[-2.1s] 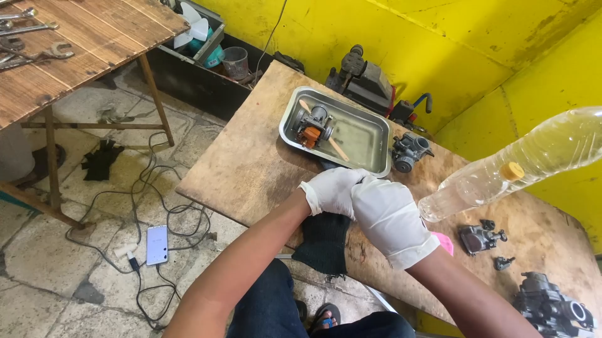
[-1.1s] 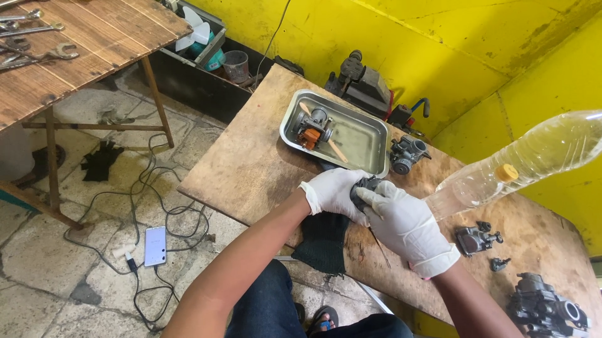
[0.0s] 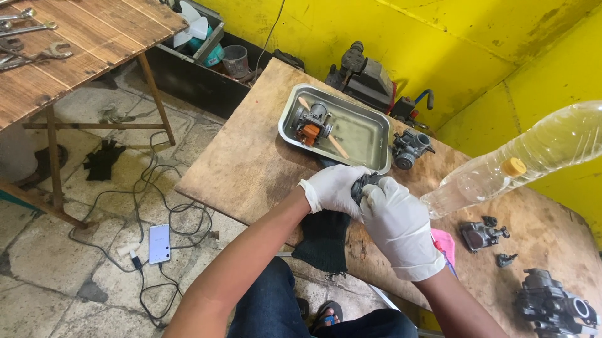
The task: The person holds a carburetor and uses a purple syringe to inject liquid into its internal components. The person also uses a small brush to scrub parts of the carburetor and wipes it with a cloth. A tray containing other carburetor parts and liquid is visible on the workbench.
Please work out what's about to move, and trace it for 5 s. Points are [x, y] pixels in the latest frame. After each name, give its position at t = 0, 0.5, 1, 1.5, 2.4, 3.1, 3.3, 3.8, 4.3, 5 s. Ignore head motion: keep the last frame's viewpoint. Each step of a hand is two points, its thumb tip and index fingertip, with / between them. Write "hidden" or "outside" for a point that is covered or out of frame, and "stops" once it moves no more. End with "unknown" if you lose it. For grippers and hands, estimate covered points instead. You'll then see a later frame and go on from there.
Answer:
grey metal carburetor: [364, 187] [365, 193] [371, 194] [375, 195] [373, 196] [374, 195] [373, 194] [374, 195] [367, 195] [366, 195]
left hand: [368, 224]/[374, 182] [361, 229]/[374, 179] [372, 224]/[375, 180] [369, 222]/[372, 182] [361, 222]/[363, 189] [361, 220]/[362, 188] [362, 220]/[363, 188] [365, 221]/[362, 188] [369, 224]/[370, 185] [368, 223]/[369, 186]
right hand: [367, 197]/[371, 202] [365, 195]/[372, 196] [377, 195]/[379, 192] [405, 178]/[403, 169] [356, 136]/[355, 134] [343, 146]/[343, 141] [342, 143]/[344, 140] [373, 160]/[372, 155] [378, 198]/[373, 190] [378, 204]/[388, 197]

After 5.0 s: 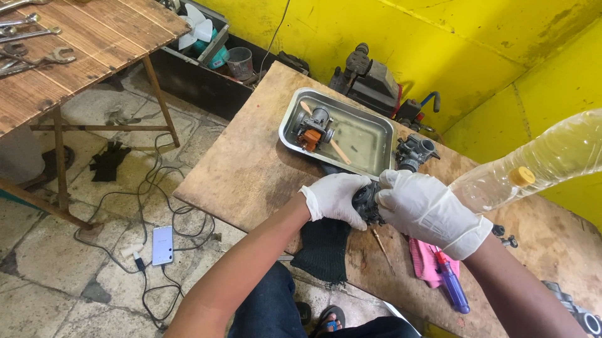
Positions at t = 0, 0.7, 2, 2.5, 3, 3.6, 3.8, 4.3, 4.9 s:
purple-handled screwdriver: [448, 277] [448, 277] [437, 254] [438, 277] [477, 285] [443, 253] stops
left hand: [370, 232]/[372, 193] [368, 231]/[370, 193] [365, 230]/[373, 189] [365, 231]/[373, 190] [365, 229]/[370, 195] [353, 224]/[371, 197] [353, 224]/[369, 199] [354, 226]/[367, 198] [356, 230]/[366, 197]
right hand: [380, 212]/[391, 205] [379, 202]/[382, 198] [423, 253]/[426, 251] [436, 290]/[445, 266] [484, 292]/[512, 278] [451, 268]/[465, 260] [448, 267]/[456, 258] [454, 263]/[454, 250] [404, 200]/[406, 185]

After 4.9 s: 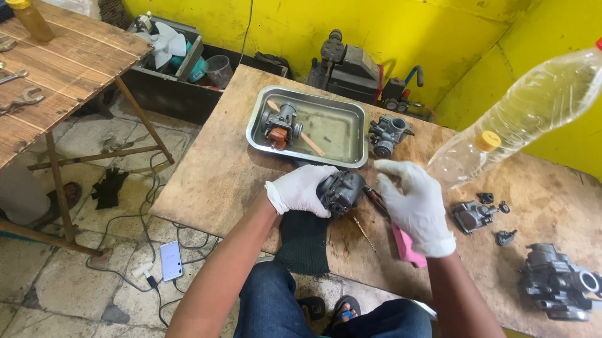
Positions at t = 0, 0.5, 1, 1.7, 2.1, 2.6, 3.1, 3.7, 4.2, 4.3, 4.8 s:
right hand: [375, 182]/[374, 166] [361, 144]/[356, 133] [344, 141]/[342, 138] [310, 119]/[313, 122] [311, 117]/[313, 118] [374, 151]/[369, 148] [351, 218]/[351, 212] [359, 214]/[356, 211] [355, 218]/[357, 210] [355, 217]/[355, 211] [354, 212]/[355, 204]

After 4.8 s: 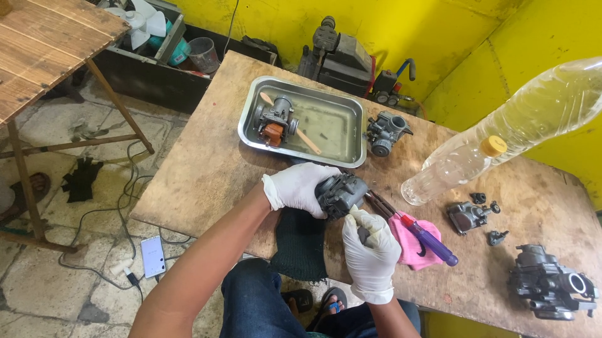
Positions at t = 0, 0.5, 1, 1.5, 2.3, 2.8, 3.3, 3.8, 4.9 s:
purple-handled screwdriver: [424, 237] [424, 237] [424, 237] [419, 232] [446, 219] [467, 206] [391, 190] [392, 184] [394, 184]
left hand: [324, 218]/[337, 192] [324, 219]/[335, 194] [324, 218]/[334, 192] [325, 218]/[336, 193] [325, 219]/[340, 192] [326, 220]/[341, 193] [324, 222]/[339, 189] [321, 215]/[348, 173] [324, 213]/[347, 190]
right hand: [352, 217]/[353, 209] [350, 216]/[356, 206] [346, 223]/[346, 212] [422, 250]/[434, 223] [448, 218]/[457, 206] [499, 184]/[495, 173] [366, 196]/[367, 181] [370, 188]/[371, 174] [369, 188]/[369, 182]

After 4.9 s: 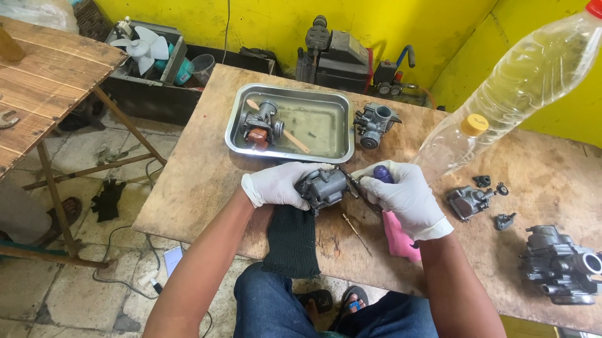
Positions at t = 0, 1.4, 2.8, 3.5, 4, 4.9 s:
purple-handled screwdriver: [379, 175] [391, 176] [367, 183] [382, 174] [372, 175] hidden
right hand: [355, 181]/[355, 175] [364, 179]/[367, 167] [346, 190]/[350, 179] [353, 179]/[356, 169] [368, 182]/[370, 159] [354, 150]/[345, 149]

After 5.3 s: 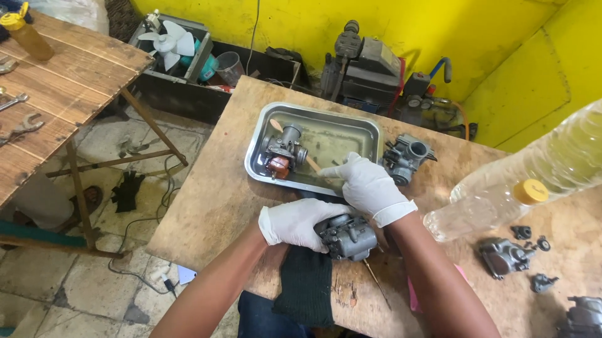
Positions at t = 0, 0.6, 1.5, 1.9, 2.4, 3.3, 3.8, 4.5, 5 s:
left hand: [333, 256]/[354, 224] [331, 257]/[350, 227] [326, 255]/[359, 216] [331, 256]/[367, 213] stops
right hand: [340, 179]/[322, 179] [343, 182]/[322, 175] [330, 166]/[328, 165] [319, 181]/[309, 175] [319, 180]/[319, 174] [333, 157]/[330, 151] [339, 157]/[333, 144] [335, 155]/[324, 143] [329, 154]/[326, 150]

